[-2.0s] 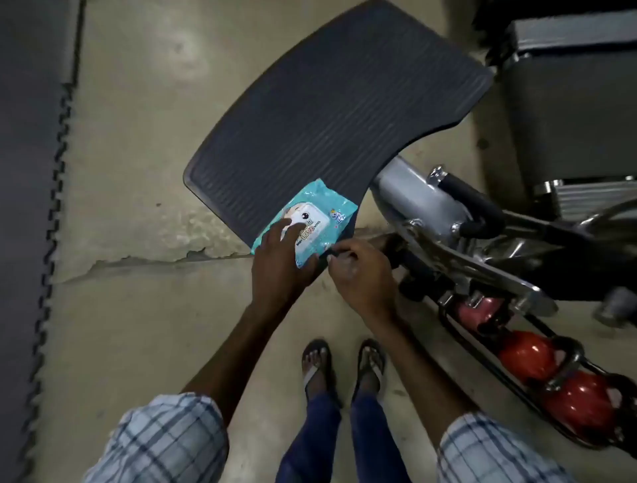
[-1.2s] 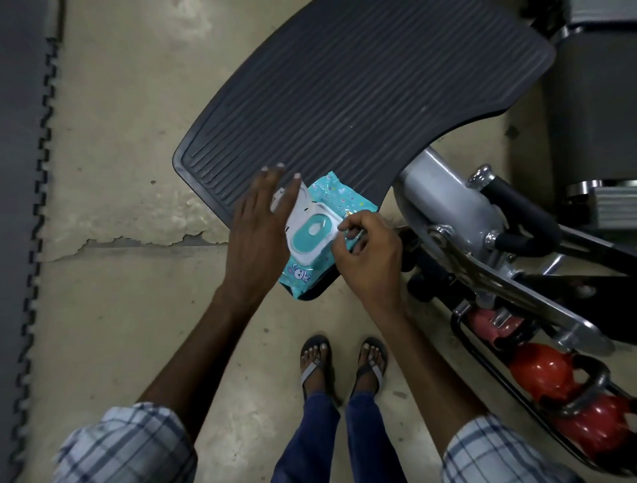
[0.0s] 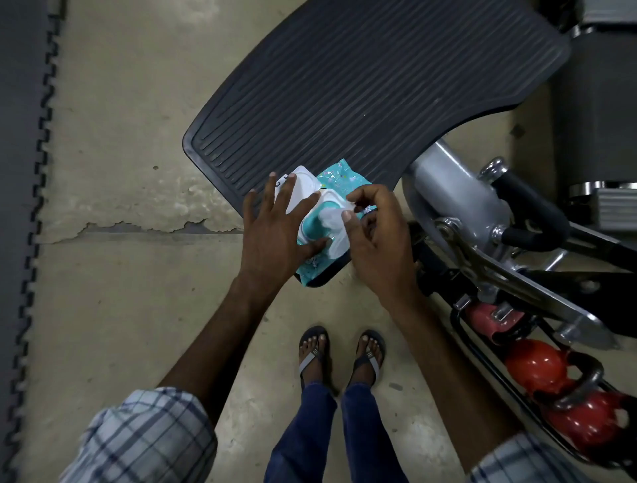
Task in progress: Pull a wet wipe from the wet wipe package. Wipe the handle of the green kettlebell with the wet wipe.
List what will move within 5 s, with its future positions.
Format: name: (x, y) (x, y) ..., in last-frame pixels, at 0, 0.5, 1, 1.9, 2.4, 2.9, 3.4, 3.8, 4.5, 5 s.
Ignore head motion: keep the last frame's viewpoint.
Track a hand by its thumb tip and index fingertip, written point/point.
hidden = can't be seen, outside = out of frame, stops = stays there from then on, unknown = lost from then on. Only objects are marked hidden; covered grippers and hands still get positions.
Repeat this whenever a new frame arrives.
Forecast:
white wet wipe: (336, 221) (348, 224) (560, 285) hidden hidden hidden hidden hidden hidden hidden
left hand: (328, 236)/(312, 192) (326, 236)/(314, 191) (395, 264)/(394, 212) unknown
right hand: (347, 210)/(355, 200) (357, 212)/(354, 207) (545, 313)/(571, 296) unknown

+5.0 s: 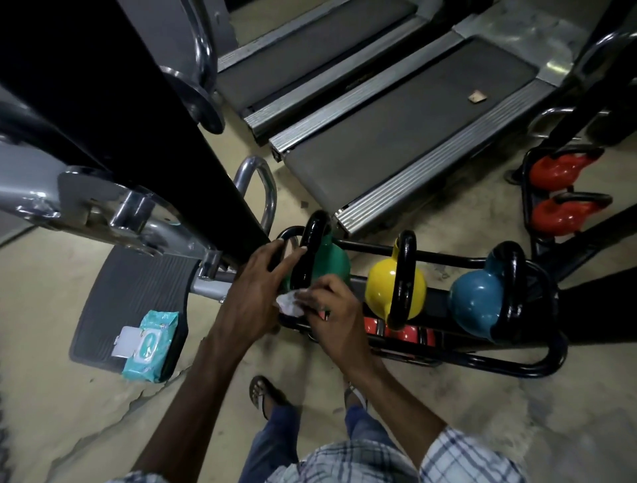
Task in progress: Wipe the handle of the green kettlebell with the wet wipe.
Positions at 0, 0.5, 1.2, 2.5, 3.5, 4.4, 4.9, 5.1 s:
white wet wipe: (290, 304) hidden hidden hidden (286, 264) (294, 284) (322, 254) (332, 220)
left hand: (281, 315)/(298, 245) (292, 314)/(300, 245) (293, 309)/(300, 245) (296, 310)/(299, 246) (289, 312)/(279, 244) (292, 313)/(299, 249) stops
right hand: (303, 302)/(302, 296) (310, 288)/(303, 273) (314, 277)/(302, 271) (308, 212)/(317, 215) (293, 282)/(287, 280) (318, 294)/(304, 285) (318, 262)/(314, 252) (326, 229)/(329, 225)

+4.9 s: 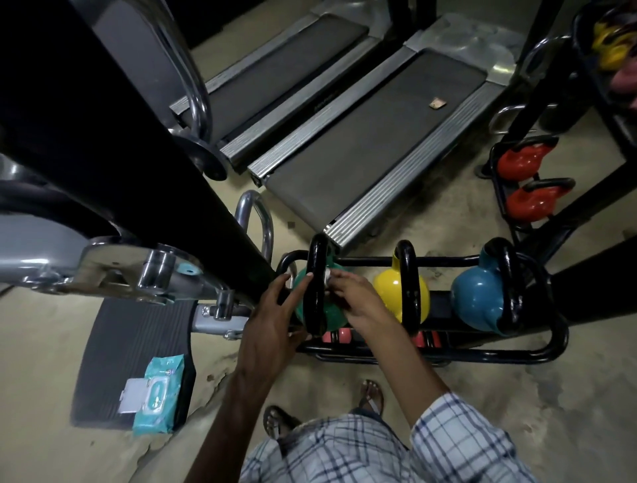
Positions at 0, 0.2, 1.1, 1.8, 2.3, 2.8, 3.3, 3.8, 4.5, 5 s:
white wet wipe: (327, 276) (331, 241) (309, 237) (289, 251) (301, 333) (303, 312) (304, 308) (332, 244) (302, 239) hidden
left hand: (308, 336)/(306, 271) (307, 336)/(306, 270) (314, 338)/(305, 273) (313, 337)/(295, 280) (301, 333)/(294, 280) (308, 338)/(304, 279) stops
right hand: (325, 284)/(320, 275) (327, 250)/(329, 246) (317, 229)/(319, 232) (305, 246)/(311, 248) (318, 342)/(311, 340) (323, 312)/(315, 304) (326, 310)/(317, 304) (326, 251)/(327, 248) (303, 242)/(307, 240) unknown

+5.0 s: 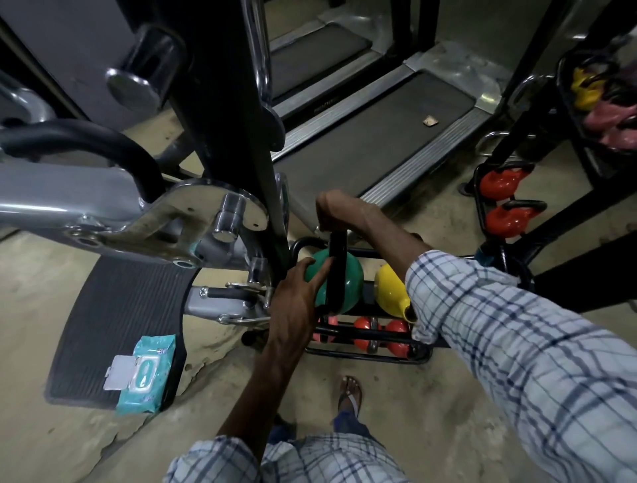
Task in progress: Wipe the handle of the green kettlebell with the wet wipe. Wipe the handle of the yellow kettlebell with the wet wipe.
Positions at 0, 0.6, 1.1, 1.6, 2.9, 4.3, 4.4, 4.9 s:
white wet wipe: hidden hidden (327, 286) (345, 308) (343, 224) (420, 245) (422, 248) (408, 232)

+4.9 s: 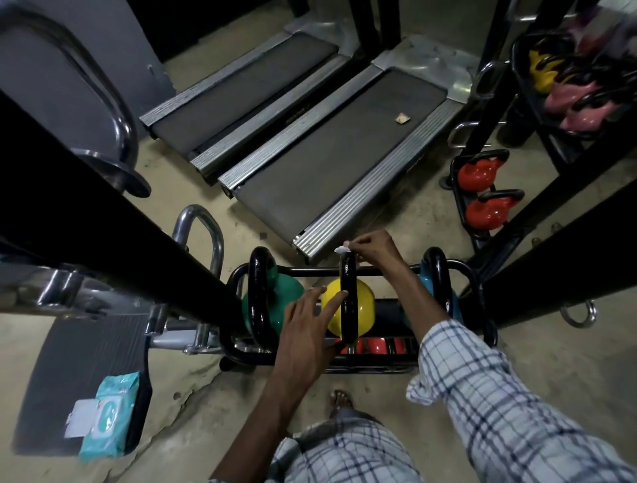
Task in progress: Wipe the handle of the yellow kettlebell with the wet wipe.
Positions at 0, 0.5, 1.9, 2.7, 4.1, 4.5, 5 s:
white wet wipe: (342, 249) (344, 252) (335, 310) (359, 310) (356, 316) (354, 252) (335, 265)
right hand: (345, 244)/(348, 248) (350, 251)/(351, 249) (351, 302)/(344, 293) (359, 305)/(354, 300) (363, 316)/(362, 309) (352, 247)/(353, 253) (338, 255)/(337, 249)

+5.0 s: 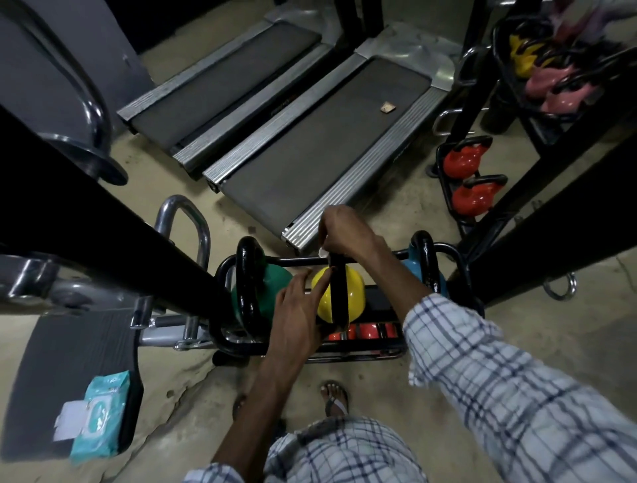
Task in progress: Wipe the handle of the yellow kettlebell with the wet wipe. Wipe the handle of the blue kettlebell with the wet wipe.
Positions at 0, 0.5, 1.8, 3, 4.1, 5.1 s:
white wet wipe: (323, 252) hidden (329, 314) (338, 235) (339, 312) (436, 238)
left hand: (341, 328)/(331, 265) (341, 331)/(309, 268) (339, 330)/(333, 266) (341, 328)/(331, 265) (335, 331)/(329, 265) (416, 327)/(424, 267)
right hand: (326, 242)/(326, 236) (321, 255)/(324, 241) (346, 314)/(336, 312) (335, 235)/(337, 238) (340, 316)/(342, 311) (433, 236)/(435, 236)

